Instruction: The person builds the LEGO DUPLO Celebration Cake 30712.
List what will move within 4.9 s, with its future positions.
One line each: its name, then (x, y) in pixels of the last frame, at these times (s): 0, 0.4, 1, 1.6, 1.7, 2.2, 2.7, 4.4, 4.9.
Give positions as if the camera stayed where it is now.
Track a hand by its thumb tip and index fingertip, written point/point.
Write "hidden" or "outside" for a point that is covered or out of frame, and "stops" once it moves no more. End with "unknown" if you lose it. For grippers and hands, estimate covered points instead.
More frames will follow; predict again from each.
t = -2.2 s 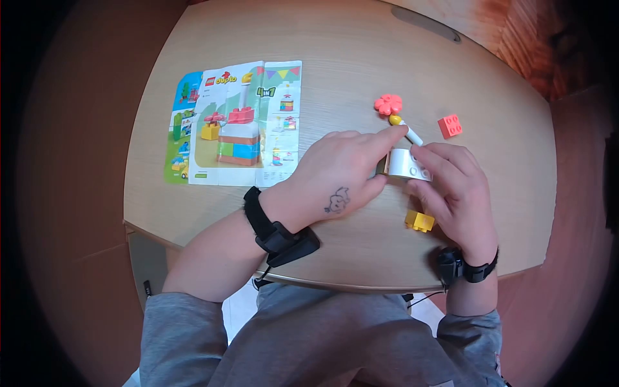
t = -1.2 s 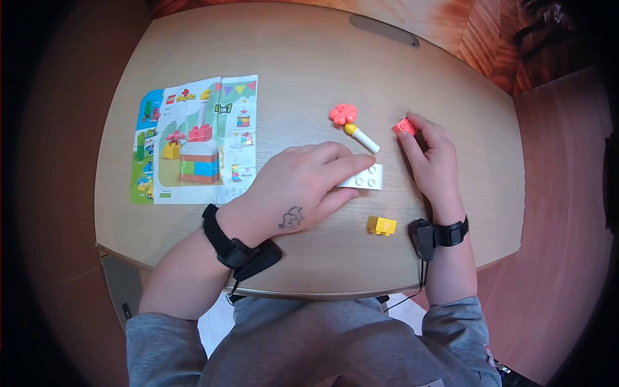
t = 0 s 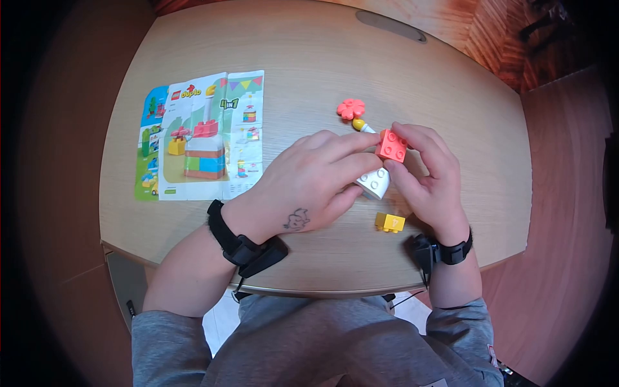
coral 2x2 brick: (392, 146) (391, 146) (389, 146) (385, 151) (384, 151) (384, 152) (384, 152) (379, 155) (380, 155)
right hand: (389, 160)/(393, 125) (389, 160)/(392, 124) (387, 159)/(389, 126) (386, 161)/(382, 133) (386, 161)/(382, 134) (385, 161)/(381, 135) (385, 160)/(381, 135) (383, 159)/(376, 145) (383, 159)/(376, 145)

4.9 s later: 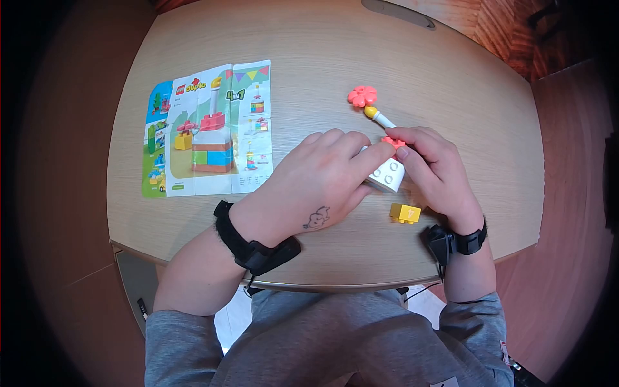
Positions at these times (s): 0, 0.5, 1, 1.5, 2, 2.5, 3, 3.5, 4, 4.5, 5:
brick stack with white rounded top: (386, 174) (386, 173) (372, 147) (369, 150) (366, 151) (368, 164) (368, 165) (368, 164) (371, 167) (370, 168) (380, 165)
coral 2x2 brick: (394, 144) (395, 142) (417, 129) (397, 145) (387, 150) (391, 162) (392, 162) (387, 160) (394, 165) (393, 166) (422, 135)
white toy candle with yellow flame: (381, 119) (381, 119) (381, 119) (381, 119) (381, 119) (382, 120) (439, 136) (413, 154) (446, 143) (422, 143) (439, 127)
left hand: (362, 188)/(390, 148) (370, 186)/(390, 147) (365, 163)/(367, 125) (370, 168)/(369, 131) (371, 174)/(371, 133) (376, 179)/(379, 143) (381, 181)/(385, 147) (380, 180)/(387, 144) (381, 185)/(383, 151) (381, 186)/(375, 153) (373, 183)/(375, 151)
right hand: (397, 148)/(389, 134) (399, 148)/(391, 129) (417, 144)/(420, 106) (395, 162)/(398, 122) (386, 168)/(391, 135) (393, 131)/(390, 110) (423, 147)/(426, 120) (397, 164)/(404, 148) (430, 150)/(441, 128) (401, 163)/(401, 140) (408, 140)/(419, 124)

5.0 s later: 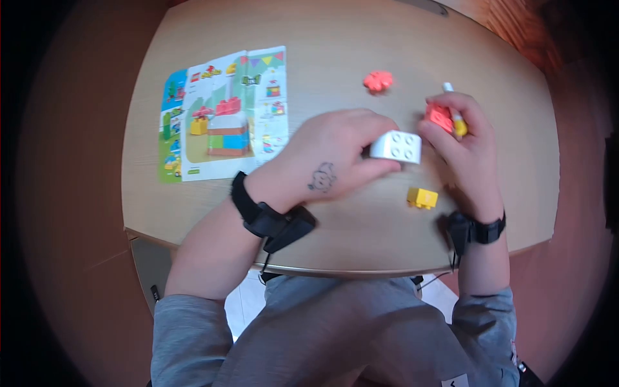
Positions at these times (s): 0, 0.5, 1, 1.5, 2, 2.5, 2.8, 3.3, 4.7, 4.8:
brick stack with white rounded top: (397, 147) (390, 137) (405, 148) (405, 148) (405, 148) (382, 143) (380, 140) (342, 85) hidden hidden
coral 2x2 brick: (438, 118) (431, 132) stops
yellow 2x2 brick: (422, 198) (421, 198) (448, 155) (431, 161) (459, 122) (406, 140) (402, 138) (335, 70) (303, 45) (303, 45)
white toy candle with yellow flame: (455, 110) (425, 168) (474, 147) (468, 159) (485, 122) (429, 117) (429, 127) (460, 111) (461, 123) (462, 125)
left hand: (390, 165)/(391, 133) (385, 155)/(383, 122) (408, 178)/(423, 132) (407, 165)/(424, 138) (384, 139)/(391, 94) (384, 161)/(388, 125) (385, 156)/(389, 126) (328, 93)/(324, 68) (359, 63)/(354, 60) (371, 66)/(362, 64)
right hand: (425, 123)/(434, 107) (424, 211)/(422, 184) (435, 169)/(464, 146) (420, 188)/(447, 146) (448, 138)/(461, 103) (402, 160)/(406, 122) (402, 159)/(408, 119) (437, 128)/(444, 95) (461, 130)/(458, 119) (462, 130)/(459, 120)

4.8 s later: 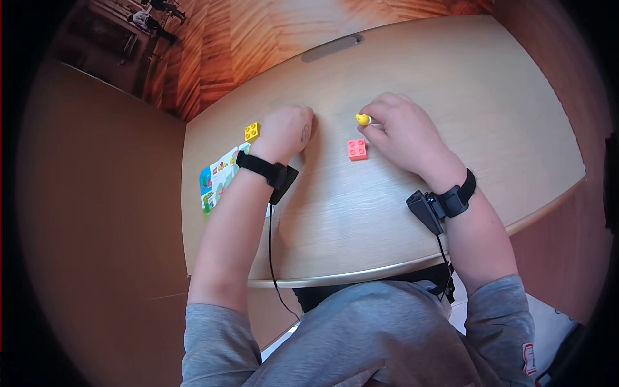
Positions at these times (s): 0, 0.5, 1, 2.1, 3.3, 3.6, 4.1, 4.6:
white toy candle with yellow flame: (367, 120) (364, 108) (253, 109) (239, 122) stops
coral flower piece: hidden (327, 148) (322, 178) (321, 178) (337, 156) (342, 151) (336, 148) (334, 144)
left hand: (306, 120)/(304, 121) (332, 151)/(329, 131) (323, 181)/(328, 164) (321, 180)/(324, 162) (351, 155)/(350, 125) (346, 160)/(344, 125) (338, 161)/(340, 130) (337, 151)/(341, 134)
right hand: (366, 124)/(366, 118) (359, 119)/(358, 100) (253, 113)/(249, 96) (262, 101)/(253, 65) (354, 155)/(340, 113) (351, 156)/(340, 115) (350, 159)/(337, 121) (352, 159)/(339, 123)

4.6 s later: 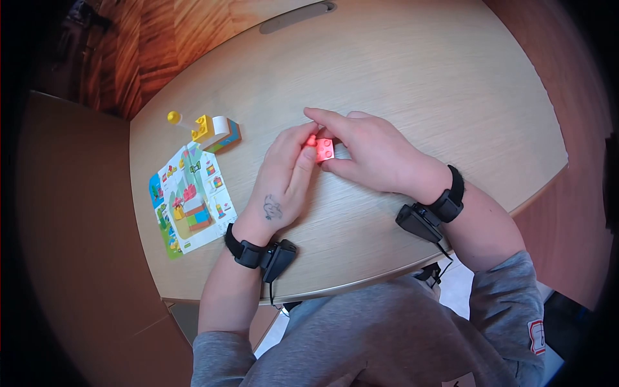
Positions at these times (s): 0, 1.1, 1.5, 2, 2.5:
coral flower piece: (310, 141) (330, 149) (323, 145) (320, 144) (314, 146)
left hand: (314, 150)/(317, 126) (328, 160)/(335, 131) (323, 160)/(330, 134) (335, 180)/(330, 133) (313, 156)/(303, 116)
right hand: (332, 156)/(312, 111) (332, 158)/(310, 111) (331, 156)/(312, 113) (334, 157)/(310, 112) (336, 161)/(324, 100)

